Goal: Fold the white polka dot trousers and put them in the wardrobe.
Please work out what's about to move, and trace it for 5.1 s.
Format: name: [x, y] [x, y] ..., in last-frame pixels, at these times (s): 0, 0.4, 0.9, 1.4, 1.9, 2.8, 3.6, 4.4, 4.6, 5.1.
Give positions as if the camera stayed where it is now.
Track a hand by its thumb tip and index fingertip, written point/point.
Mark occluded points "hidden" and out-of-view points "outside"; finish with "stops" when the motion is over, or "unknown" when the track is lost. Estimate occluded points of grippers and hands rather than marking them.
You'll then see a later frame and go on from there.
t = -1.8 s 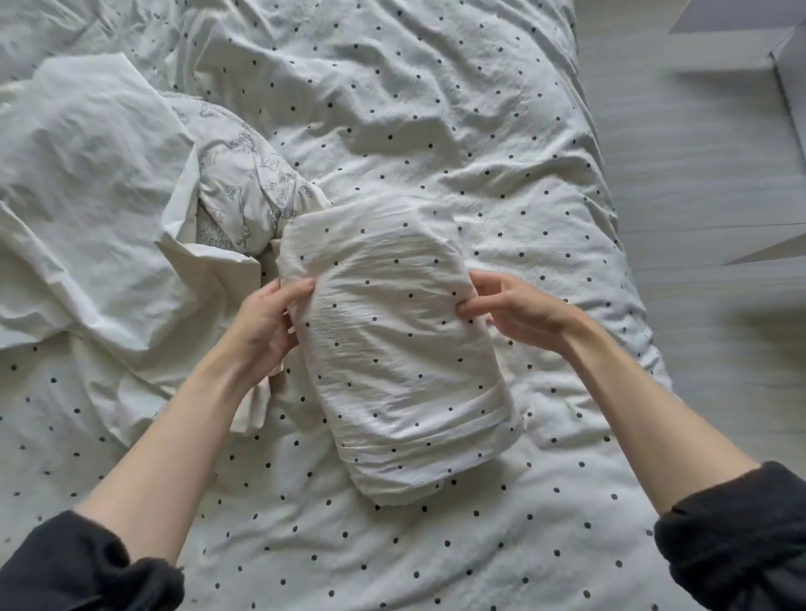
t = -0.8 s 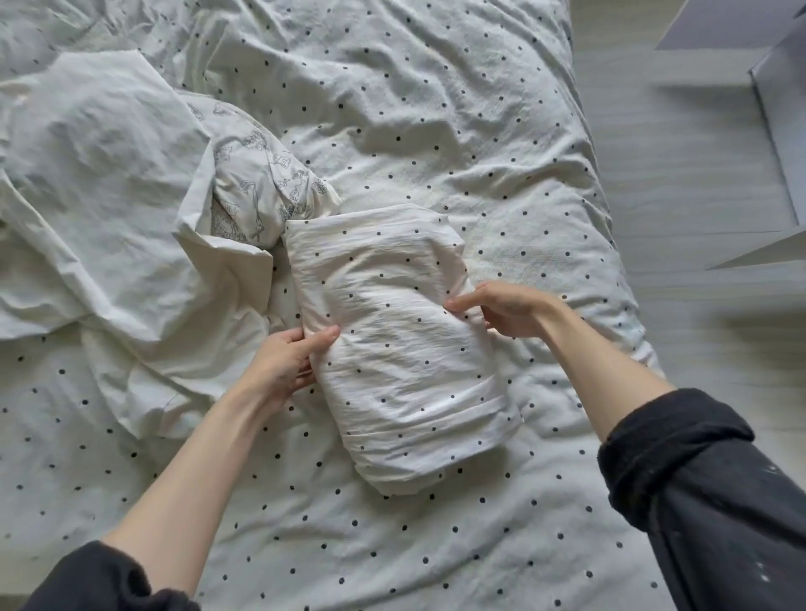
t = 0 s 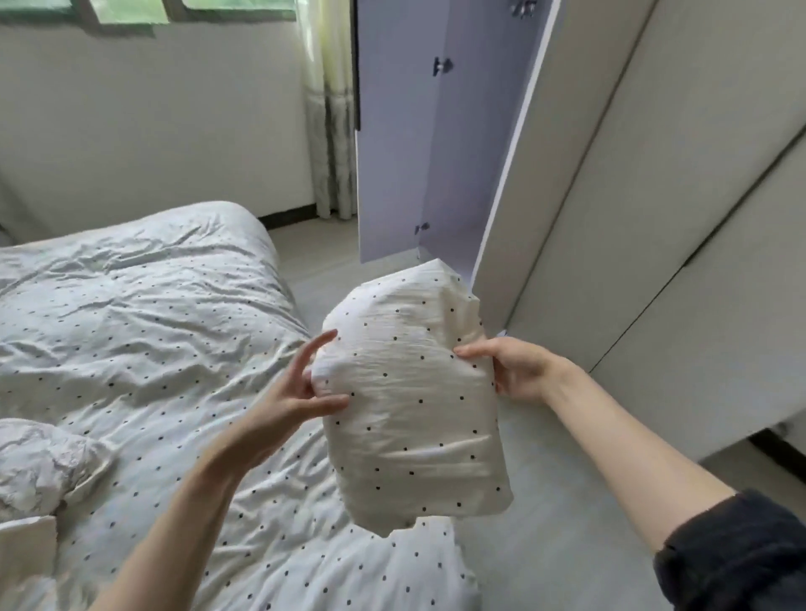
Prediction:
white polka dot trousers: [413, 401] [684, 335] [572, 219] [441, 109] [388, 20] outside outside outside outside outside
left hand: [351, 405]/[343, 333] [567, 340]/[568, 311] [509, 189]/[506, 188] [425, 69]/[415, 60] outside/[365, 2] outside outside outside outside outside
right hand: [452, 358]/[448, 353] [667, 299]/[663, 296] [588, 213]/[573, 186] [437, 114]/[434, 103] [389, 24]/[396, 12] outside outside outside outside outside

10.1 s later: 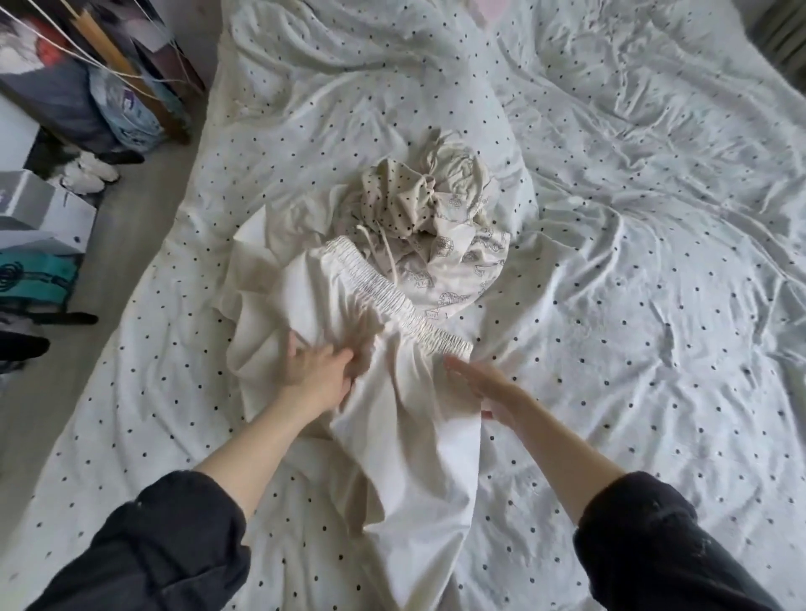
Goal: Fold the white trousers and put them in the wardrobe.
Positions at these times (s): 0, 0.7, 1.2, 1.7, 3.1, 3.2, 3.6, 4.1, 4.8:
plain white trousers: [378, 397] [464, 446] [661, 545] outside outside outside outside outside outside
left hand: [349, 373]/[348, 352] [492, 360]/[585, 340] [776, 441]/[782, 429] outside outside outside [705, 290]/[682, 255] [593, 309]/[588, 283] [487, 294]/[486, 274]
right hand: [440, 359]/[445, 377] [635, 427]/[638, 412] outside outside outside outside outside [727, 280]/[723, 242] [715, 231]/[702, 221]

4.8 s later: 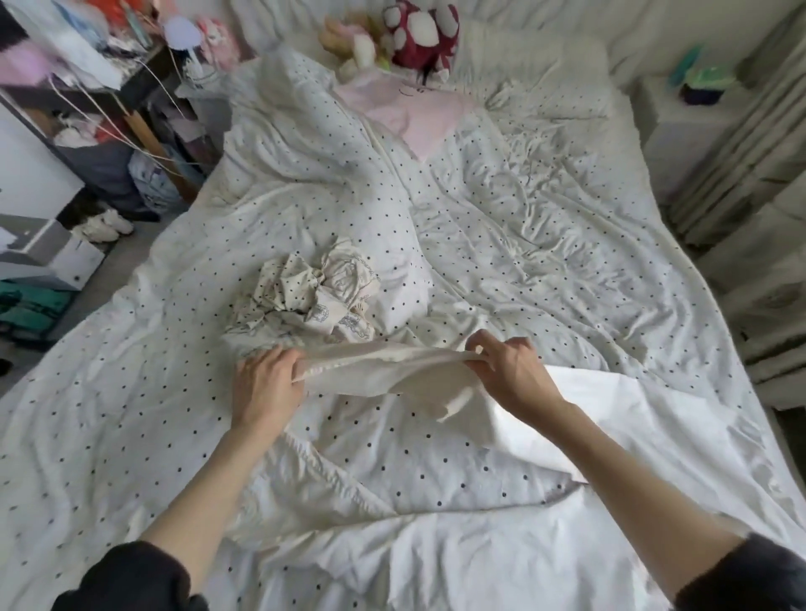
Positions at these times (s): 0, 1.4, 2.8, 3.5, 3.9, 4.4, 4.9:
plain white trousers: [529, 485] [479, 454] [465, 455] [442, 453] [445, 447] [457, 459] [472, 477]
left hand: [293, 378]/[298, 361] [218, 532]/[277, 498] [234, 528]/[221, 524] [208, 458]/[199, 446] [247, 366]/[241, 376] [232, 417]/[208, 394] [424, 610]/[437, 574]
right hand: [465, 351]/[464, 342] [341, 545]/[351, 510] [351, 550]/[362, 501] [350, 519]/[355, 482] [374, 461]/[380, 422] [409, 497]/[413, 455] outside/[550, 597]

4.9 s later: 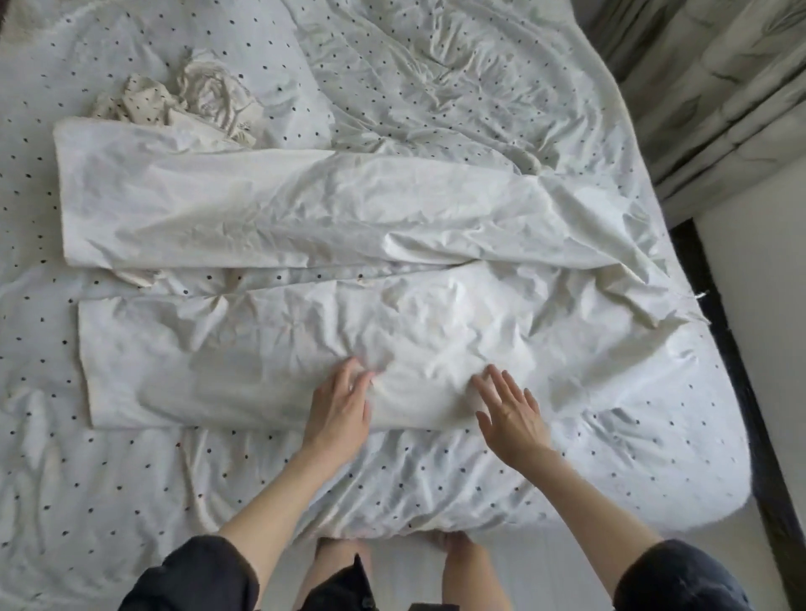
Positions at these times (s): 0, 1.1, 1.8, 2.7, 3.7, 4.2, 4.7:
plain white trousers: [390, 283] [465, 299] [474, 327] [477, 260] [443, 257] [421, 240] [360, 230]
left hand: [358, 401]/[368, 373] [446, 424]/[445, 410] [440, 465]/[447, 459] [455, 172]/[451, 173] [387, 188]/[374, 179] [296, 275]/[287, 261] [230, 352]/[228, 336]
right hand: [477, 407]/[473, 371] [678, 402]/[676, 387] [713, 452]/[704, 441] [691, 239]/[688, 251] [499, 228]/[498, 209] [376, 218]/[376, 193] [283, 279]/[272, 268]

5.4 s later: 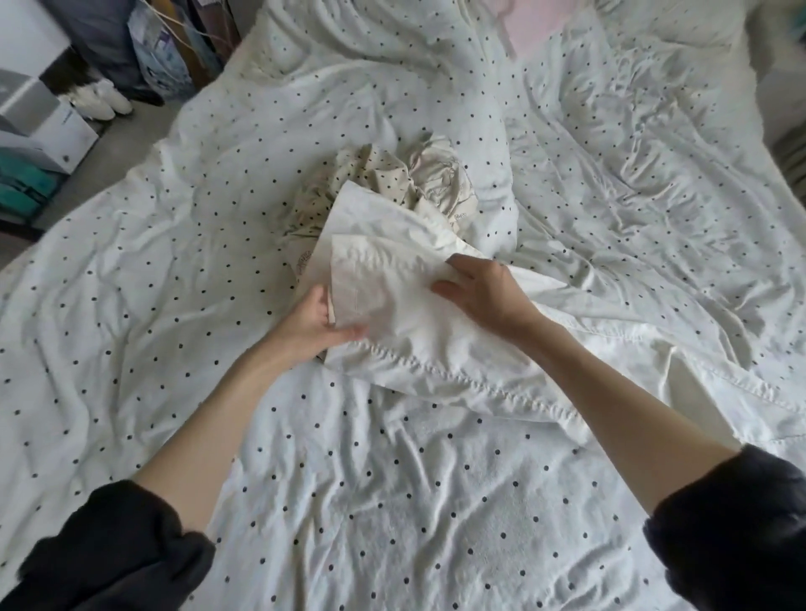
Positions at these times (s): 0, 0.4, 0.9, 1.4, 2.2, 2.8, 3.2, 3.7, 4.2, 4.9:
plain white trousers: [542, 353] [535, 328] [545, 349] [614, 349] [663, 385] [625, 383] [705, 410] [802, 469] [770, 463] [742, 448]
left hand: [368, 331]/[351, 300] [306, 243]/[292, 262] [319, 280]/[312, 286] [396, 298]/[419, 264] [468, 337]/[480, 316] [440, 335]/[434, 330] [511, 319]/[516, 278] [697, 445]/[685, 437] [586, 393]/[556, 351] [575, 384]/[564, 371]
right hand: [431, 283]/[454, 291] [426, 221]/[442, 185] [402, 333]/[410, 288] [437, 181]/[417, 187] [506, 302]/[499, 286] [492, 355]/[501, 318] [577, 362]/[568, 340] [753, 389]/[729, 373] [686, 423]/[682, 430] [619, 392]/[625, 355]

